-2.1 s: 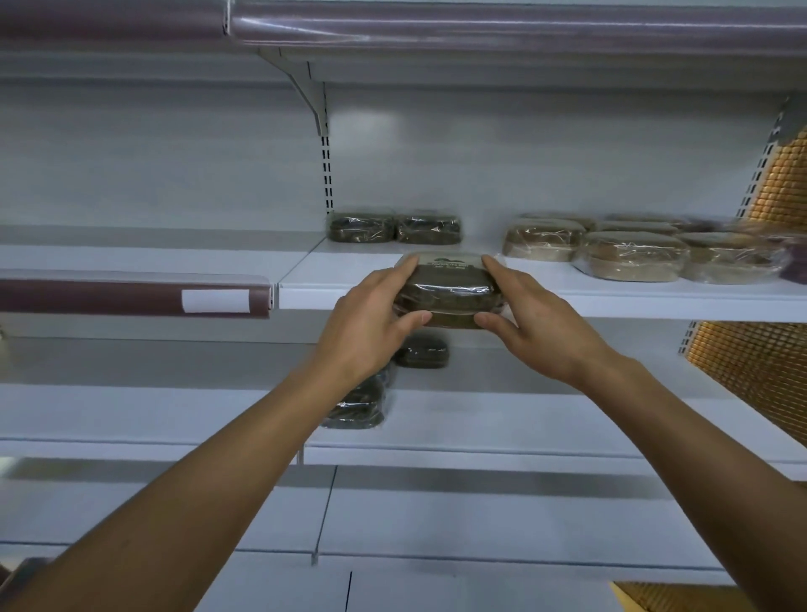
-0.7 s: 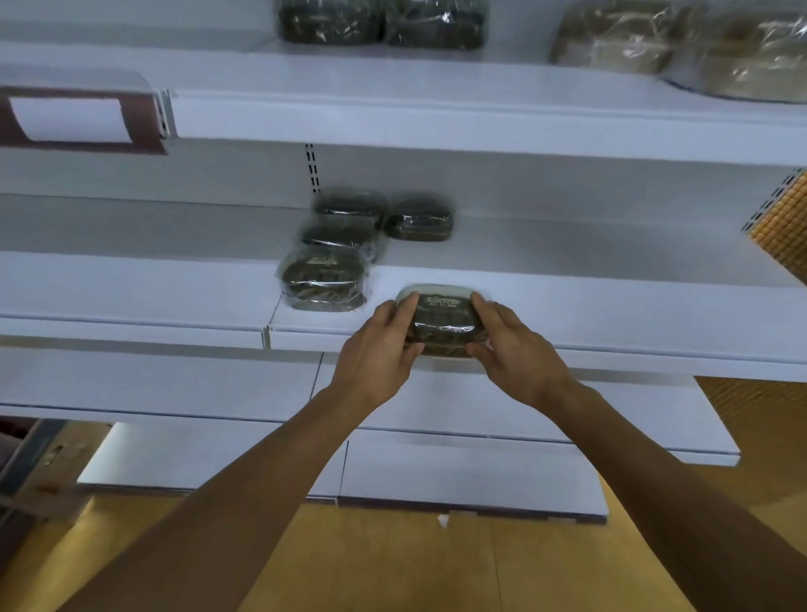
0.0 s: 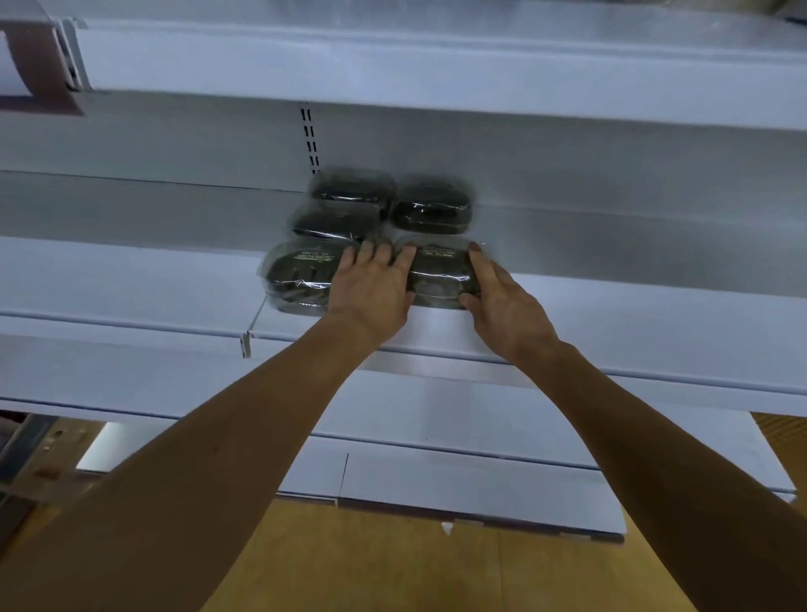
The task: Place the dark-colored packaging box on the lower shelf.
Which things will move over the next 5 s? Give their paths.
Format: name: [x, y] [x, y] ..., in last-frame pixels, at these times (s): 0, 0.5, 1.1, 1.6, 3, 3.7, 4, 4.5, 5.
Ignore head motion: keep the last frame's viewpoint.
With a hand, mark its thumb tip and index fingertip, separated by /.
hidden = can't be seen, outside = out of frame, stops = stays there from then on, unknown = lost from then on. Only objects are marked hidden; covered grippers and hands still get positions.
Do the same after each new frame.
dark plastic-wrapped soap box: [436, 270] [431, 247] [429, 242] stops
left hand: [412, 287]/[408, 234] [402, 261]/[398, 213] [402, 256]/[395, 202] [400, 288]/[401, 239] outside outside outside outside outside
right hand: [463, 295]/[475, 242] [454, 269]/[459, 218] [455, 266]/[463, 211] [457, 300]/[471, 237] outside outside outside outside outside

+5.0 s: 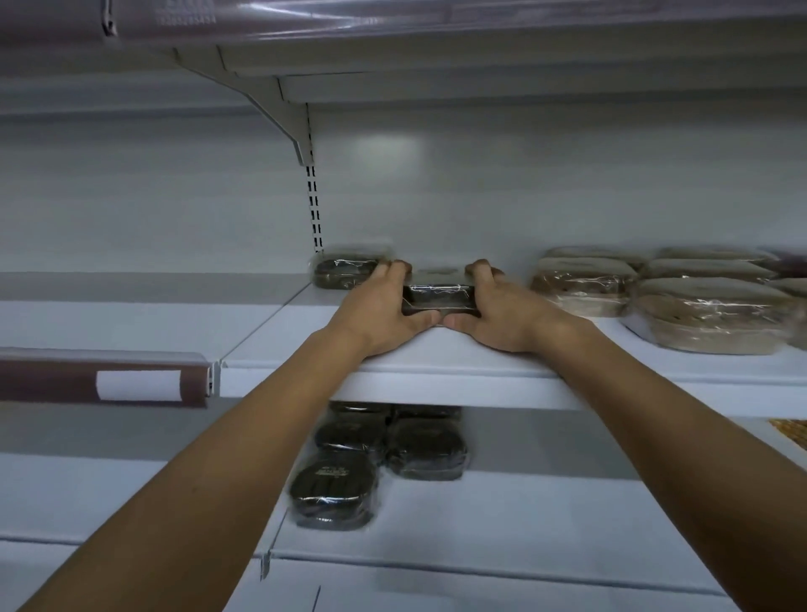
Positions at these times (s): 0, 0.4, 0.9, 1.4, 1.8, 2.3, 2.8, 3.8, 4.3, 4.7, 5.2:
dark plastic-wrapped soap box: [440, 293] [438, 328] [435, 382] [422, 497] [437, 546] [437, 539] [430, 506] [423, 490] stops
left hand: [438, 314]/[410, 269] [431, 355]/[399, 281] [420, 435]/[383, 332] [403, 554]/[373, 447] [424, 588]/[401, 502] [428, 573]/[409, 501] [419, 534]/[403, 471] [389, 539]/[388, 473] [366, 547]/[363, 467] [322, 493]/[311, 401] [326, 351]/[309, 299]
right hand: [444, 317]/[469, 274] [449, 360]/[470, 286] [448, 440]/[473, 325] [432, 564]/[450, 452] [453, 590]/[466, 504] [454, 580]/[463, 507] [446, 538]/[459, 477] [435, 533]/[455, 465] [405, 550]/[410, 475] [354, 490]/[362, 400] [373, 363]/[388, 309]

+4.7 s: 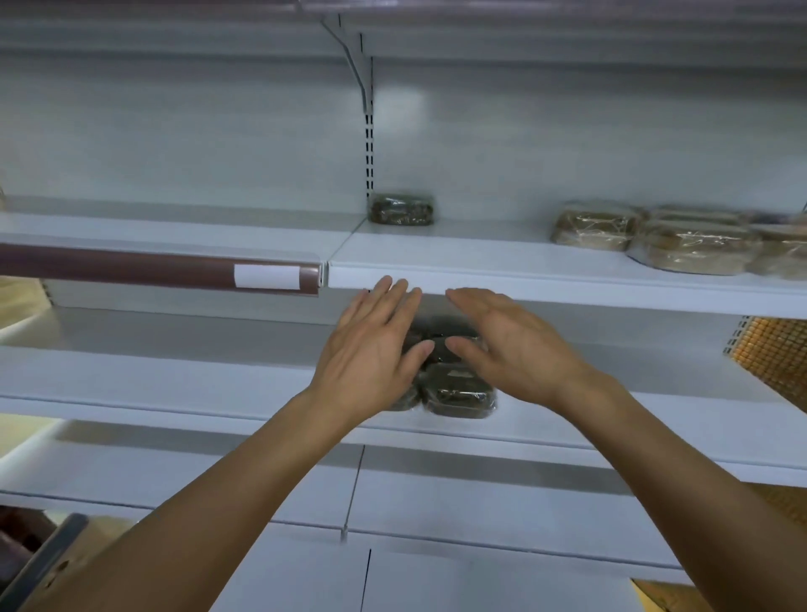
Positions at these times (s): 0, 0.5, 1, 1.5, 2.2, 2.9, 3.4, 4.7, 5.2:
dark plastic-wrapped soap box: [401, 208] [401, 208] [401, 208] [406, 210] [419, 217] [445, 249] [477, 305] [568, 411] [545, 372]
left hand: [427, 334]/[413, 280] [411, 255]/[392, 220] [404, 226]/[388, 195] [406, 226]/[390, 193] [415, 235]/[400, 204] [437, 270]/[420, 211] [472, 334]/[452, 262] [552, 432]/[540, 382] [538, 401]/[528, 360]
right hand: [450, 331]/[450, 280] [447, 265]/[453, 230] [423, 224]/[429, 206] [414, 222]/[422, 192] [424, 231]/[437, 203] [452, 267]/[464, 212] [495, 336]/[508, 262] [575, 438]/[579, 388] [551, 394]/[565, 356]

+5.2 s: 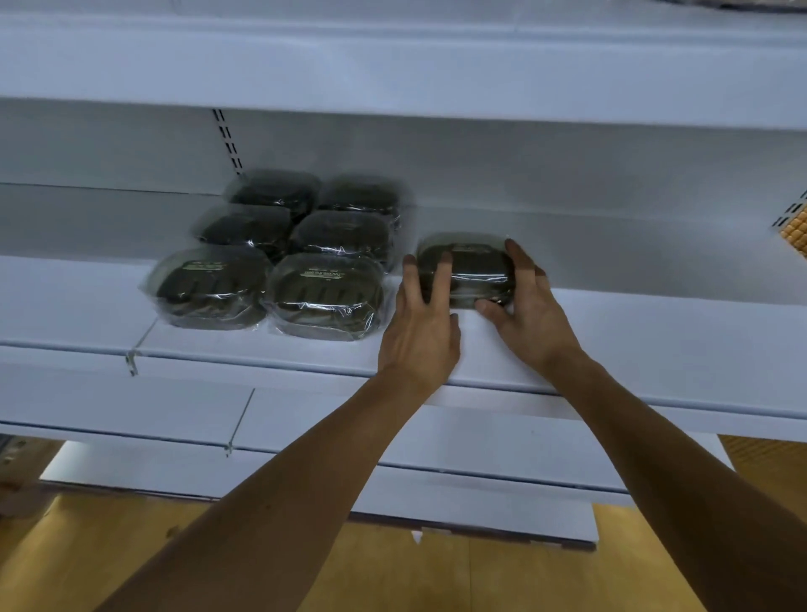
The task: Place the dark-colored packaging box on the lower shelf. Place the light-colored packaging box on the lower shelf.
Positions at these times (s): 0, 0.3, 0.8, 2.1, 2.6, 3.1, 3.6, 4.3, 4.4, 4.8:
dark plastic-wrapped soap box: [464, 270] [461, 241] [449, 222] [448, 212] stops
left hand: [452, 312]/[441, 249] [451, 280]/[440, 221] [448, 263]/[428, 212] [458, 258]/[433, 213] [451, 317]/[454, 255] [448, 343]/[444, 266] [517, 324]/[513, 181] outside outside outside
right hand: [477, 301]/[510, 240] [472, 269]/[507, 217] [466, 246]/[498, 193] [472, 265]/[496, 210] [480, 322]/[495, 278] [500, 366]/[527, 302] [569, 339]/[613, 190] outside outside outside

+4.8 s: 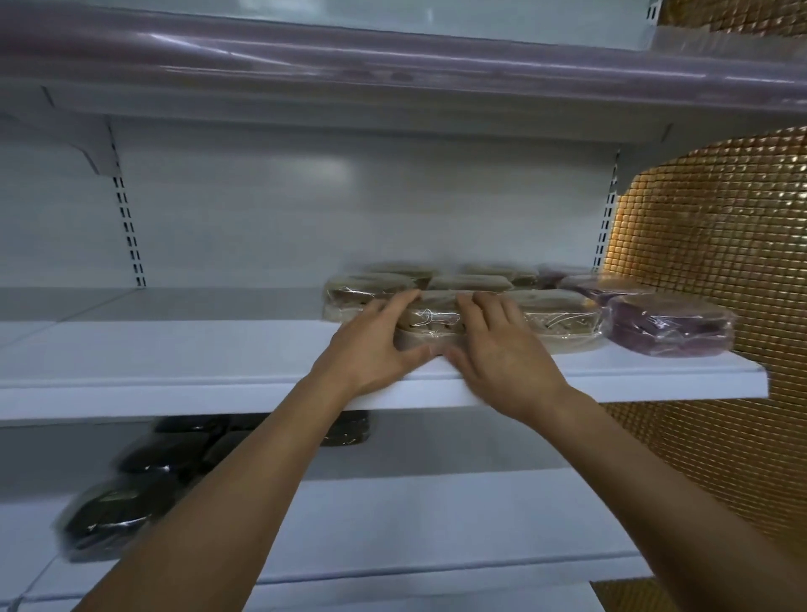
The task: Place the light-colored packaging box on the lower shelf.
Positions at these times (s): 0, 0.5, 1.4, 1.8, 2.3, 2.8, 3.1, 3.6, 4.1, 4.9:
beige plastic-wrapped soap box: [441, 321] [435, 325] [398, 490] [421, 555] [428, 526] [420, 465] [413, 441] [407, 423] stops
left hand: [441, 346]/[420, 287] [436, 350]/[413, 293] [379, 547]/[361, 440] [406, 592]/[393, 509] [415, 553]/[400, 492] [406, 486]/[390, 440] [397, 458]/[386, 421] [386, 449]/[392, 414] [390, 455]/[392, 417] [388, 475]/[385, 443]
right hand: [446, 345]/[470, 308] [440, 348]/[471, 323] [422, 547]/[446, 433] [446, 599]/[458, 508] [448, 557]/[454, 491] [430, 487]/[443, 441] [437, 465]/[437, 427] [424, 450]/[430, 411] [429, 449]/[428, 418] [432, 465]/[432, 431]

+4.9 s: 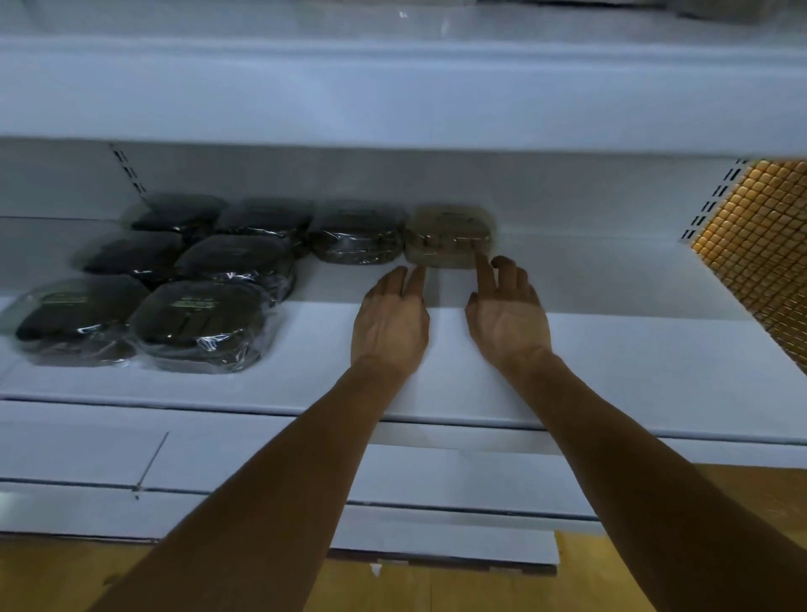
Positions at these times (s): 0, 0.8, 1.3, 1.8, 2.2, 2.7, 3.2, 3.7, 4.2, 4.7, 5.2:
beige plastic-wrapped soap box: outside outside outside outside outside outside outside outside [373, 356] [445, 406] [454, 351]
left hand: [417, 307]/[416, 266] [410, 406]/[391, 305] [204, 314]/[138, 28] outside outside outside outside unknown
right hand: [479, 299]/[485, 256] [446, 420]/[469, 315] [367, 328]/[375, 35] outside outside outside outside [361, 109]/outside [417, 489]/[483, 254] [475, 453]/[505, 354] [477, 386]/[503, 316]

